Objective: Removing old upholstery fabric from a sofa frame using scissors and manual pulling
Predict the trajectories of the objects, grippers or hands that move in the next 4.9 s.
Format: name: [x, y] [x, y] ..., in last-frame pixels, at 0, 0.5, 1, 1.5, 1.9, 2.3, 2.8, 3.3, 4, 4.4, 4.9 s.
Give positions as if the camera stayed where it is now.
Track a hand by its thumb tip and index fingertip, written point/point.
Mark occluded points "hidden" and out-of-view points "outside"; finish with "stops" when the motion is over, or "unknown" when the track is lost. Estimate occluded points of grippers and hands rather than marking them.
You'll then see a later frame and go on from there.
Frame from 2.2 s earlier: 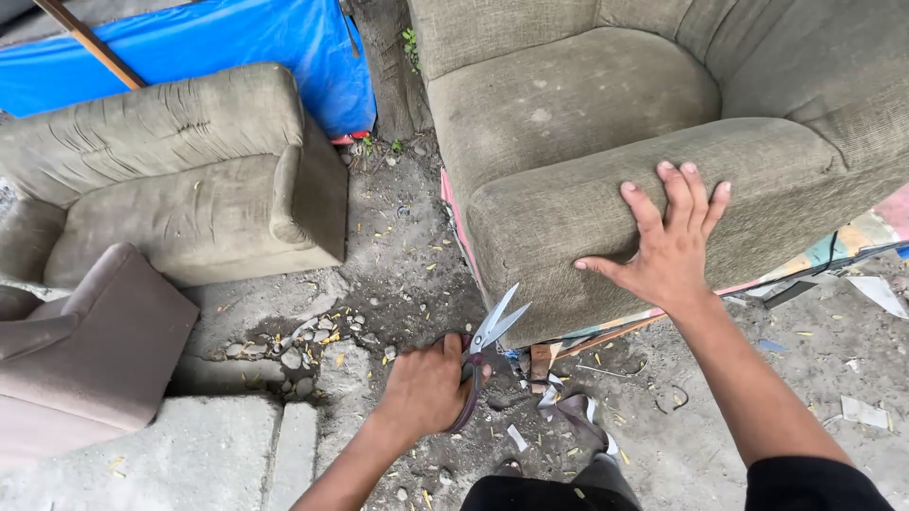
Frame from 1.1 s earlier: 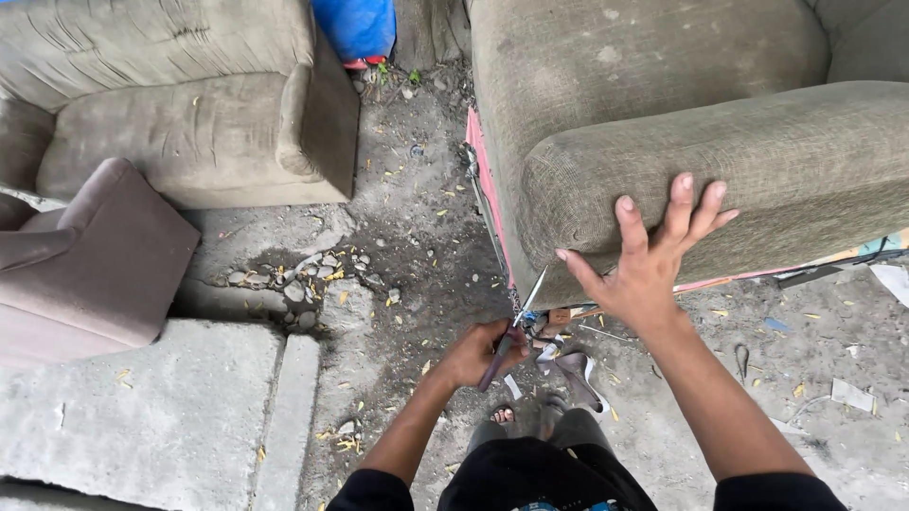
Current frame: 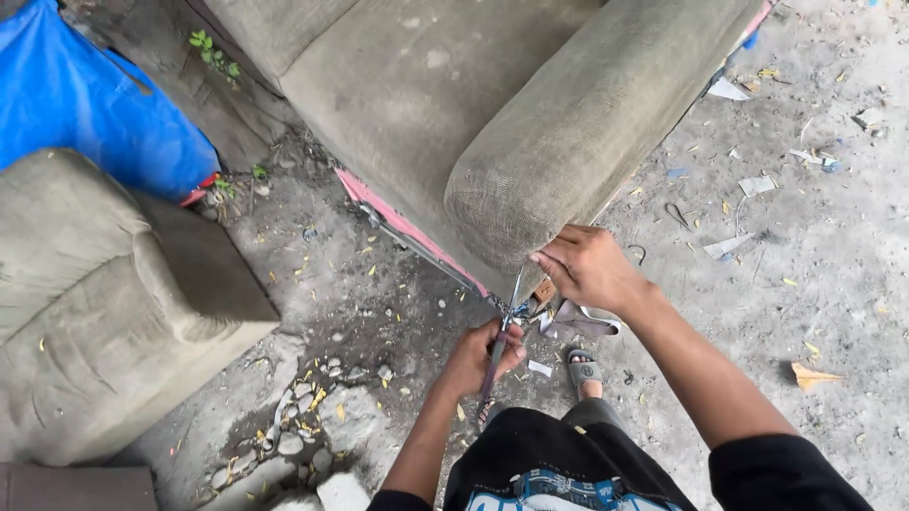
scissors with maroon handles: [504, 326] [505, 324] [511, 324] [537, 305] [533, 296] [537, 301] [533, 304] [519, 325] [532, 303] [533, 296] [533, 295]
left hand: [524, 356]/[520, 339] [523, 351]/[519, 339] [530, 349]/[527, 336] [562, 315]/[556, 297] [555, 299]/[549, 282] [560, 304]/[557, 293] [554, 315]/[551, 306] [536, 341]/[537, 324] [551, 317]/[548, 298] stops
right hand: [536, 258]/[556, 271] [548, 259]/[563, 267] [548, 257]/[564, 268] [547, 259]/[551, 263] [553, 255]/[552, 248] [545, 254]/[549, 246] [542, 263]/[545, 252] [539, 254]/[548, 253] [547, 262]/[555, 262] [549, 261]/[555, 262] [550, 258]/[563, 265]

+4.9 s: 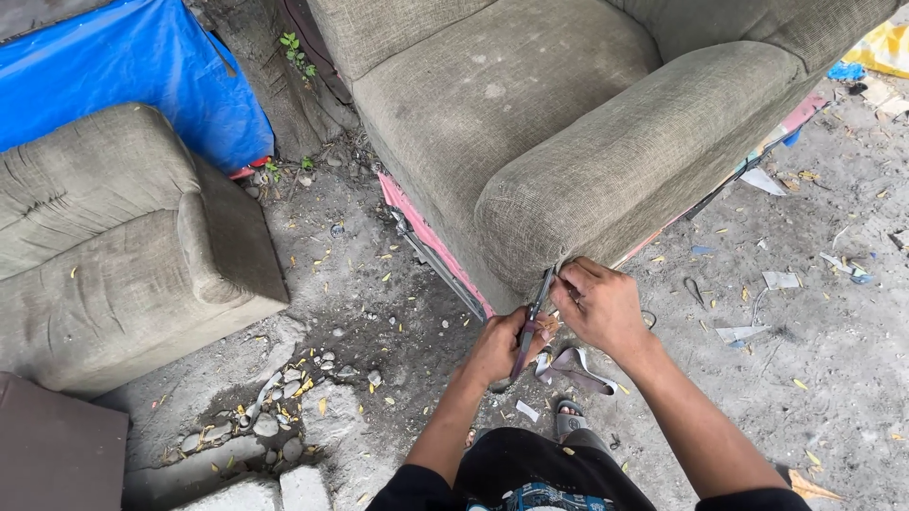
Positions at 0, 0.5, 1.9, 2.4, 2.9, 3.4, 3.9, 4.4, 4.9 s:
scissors with maroon handles: [533, 318] [528, 325] [465, 303] [491, 247] [521, 250] [467, 251] [499, 344] [503, 332] [505, 328]
olive upholstery fabric side panel: [628, 223] [624, 221] [628, 234] [634, 239] [650, 246] [639, 237] [635, 229] [627, 240] [624, 239]
left hand: [545, 339]/[546, 325] [541, 348]/[542, 335] [425, 303]/[429, 291] [480, 245]/[483, 258] [518, 249]/[509, 257] [477, 283]/[470, 287] [501, 392]/[510, 373] [499, 371]/[509, 354] [497, 368]/[504, 361]
right hand: [555, 282]/[566, 291] [552, 272]/[562, 275] [549, 280]/[561, 289] [554, 287]/[570, 304] [555, 285]/[564, 295] [554, 285]/[570, 298] [548, 270]/[566, 288] [550, 279]/[570, 306] [552, 287]/[572, 308]

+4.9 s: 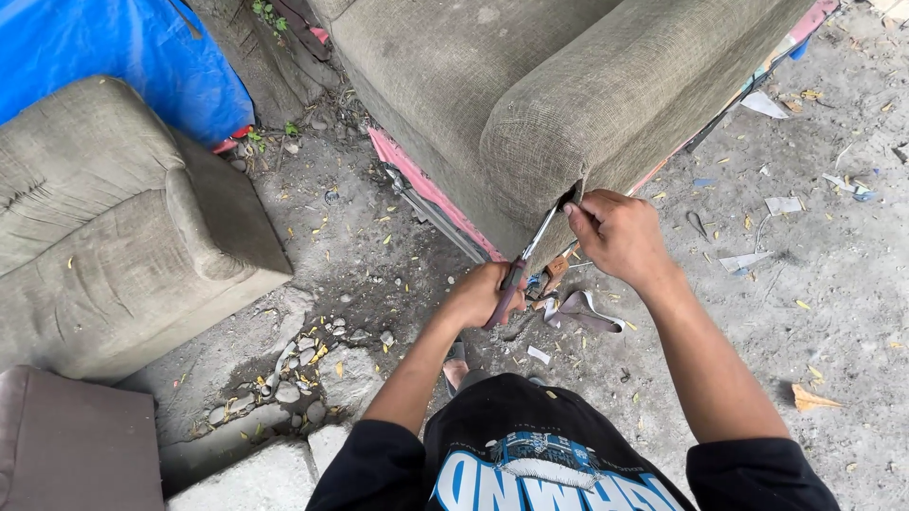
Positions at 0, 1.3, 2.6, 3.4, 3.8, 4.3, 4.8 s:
scissors with maroon handles: [521, 261] [508, 292] [505, 297] [499, 299] [515, 297] [524, 283] [513, 295]
olive upholstery fabric side panel: [642, 152] [628, 164] [619, 187] [612, 180] [604, 189] [585, 215] [576, 223]
left hand: [517, 301]/[523, 294] [515, 327]/[517, 318] [521, 330]/[524, 316] [511, 332]/[514, 319] [522, 329]/[525, 318] [528, 315]/[532, 307] [516, 330]/[518, 322]
right hand: [568, 211]/[591, 231] [557, 218]/[577, 231] [552, 234]/[564, 246] [548, 232]/[560, 240] [552, 224]/[569, 234] [562, 244]/[582, 264] [546, 248]/[558, 271]

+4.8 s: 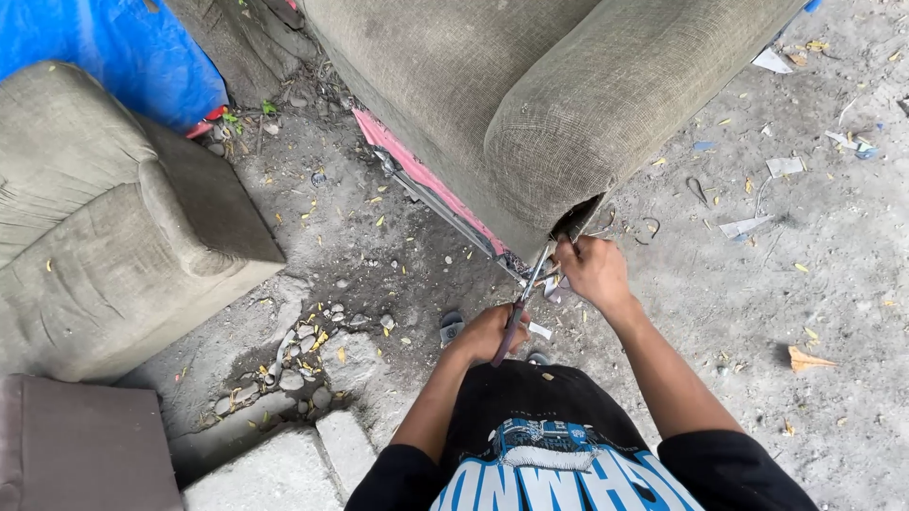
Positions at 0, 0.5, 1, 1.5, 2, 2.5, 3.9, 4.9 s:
olive upholstery fabric side panel: [587, 219] [582, 227] [585, 229] [585, 230] [588, 227] [586, 225] [606, 235] [607, 236]
right hand: [556, 247]/[568, 269] [564, 254]/[577, 279] [566, 256]/[582, 281] [558, 255]/[566, 279] [566, 256]/[576, 280] [563, 258]/[576, 282] [570, 258]/[576, 290] [573, 264]/[582, 293]

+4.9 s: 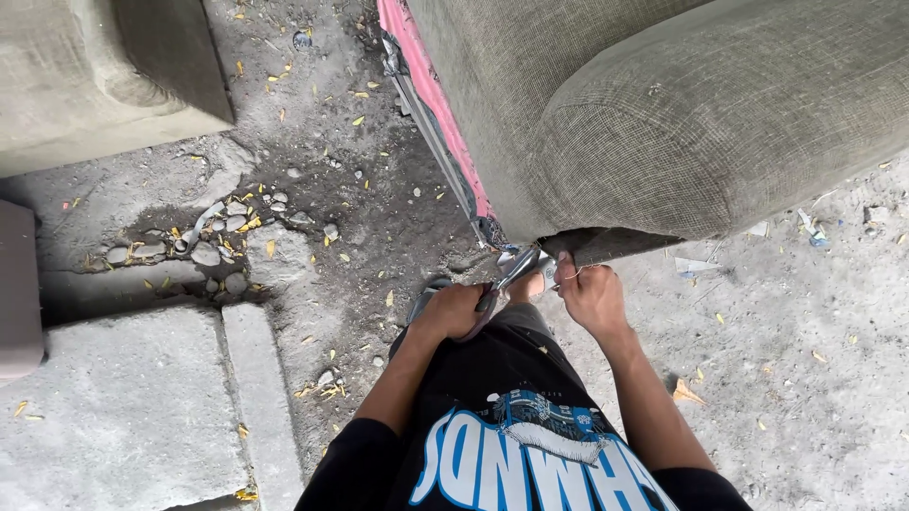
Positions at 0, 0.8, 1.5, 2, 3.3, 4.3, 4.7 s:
right hand: [561, 261]/[556, 292] [562, 265]/[568, 300] [565, 267]/[577, 299] [566, 266]/[581, 300] [566, 267]/[579, 301] stops

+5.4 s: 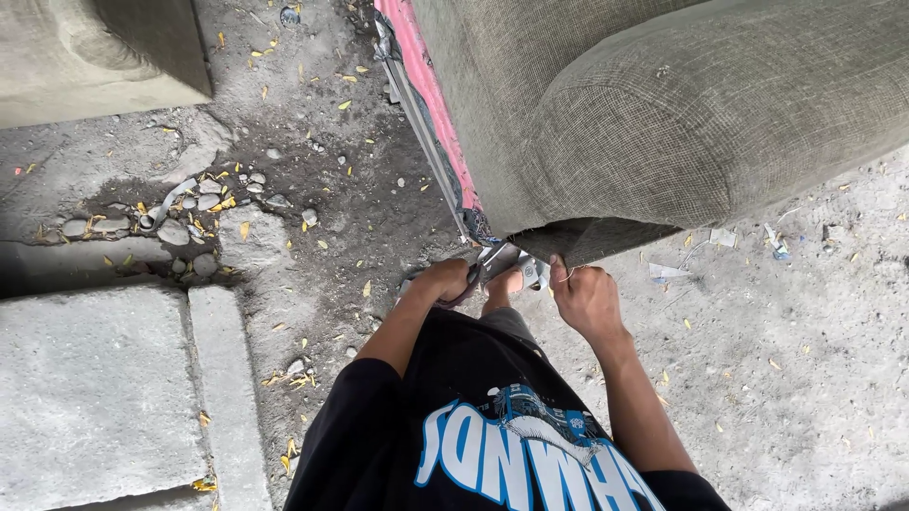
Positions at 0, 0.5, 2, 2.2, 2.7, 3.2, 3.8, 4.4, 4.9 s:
scissors with maroon handles: [480, 264] [448, 278] [559, 296] [557, 305] [664, 263] [658, 265] [665, 250] [632, 282] [689, 264]
olive upholstery fabric side panel: [599, 238] [598, 240] [783, 223] [793, 225] [763, 210] [780, 228] [795, 226] [821, 214] [808, 217]
left hand: [473, 296]/[459, 289] [443, 308]/[431, 307] [538, 353]/[543, 338] [525, 369]/[527, 352] [675, 325]/[606, 305] [630, 326]/[579, 335] [636, 311]/[577, 323] [597, 346]/[553, 363] [645, 330]/[604, 330]
right hand: [557, 266]/[562, 300] [553, 262]/[564, 296] [635, 235]/[623, 254] [638, 239]/[625, 263] [595, 233]/[610, 252] [641, 242]/[627, 264] [669, 250]/[662, 290] [667, 232]/[668, 267] [660, 244]/[659, 250]

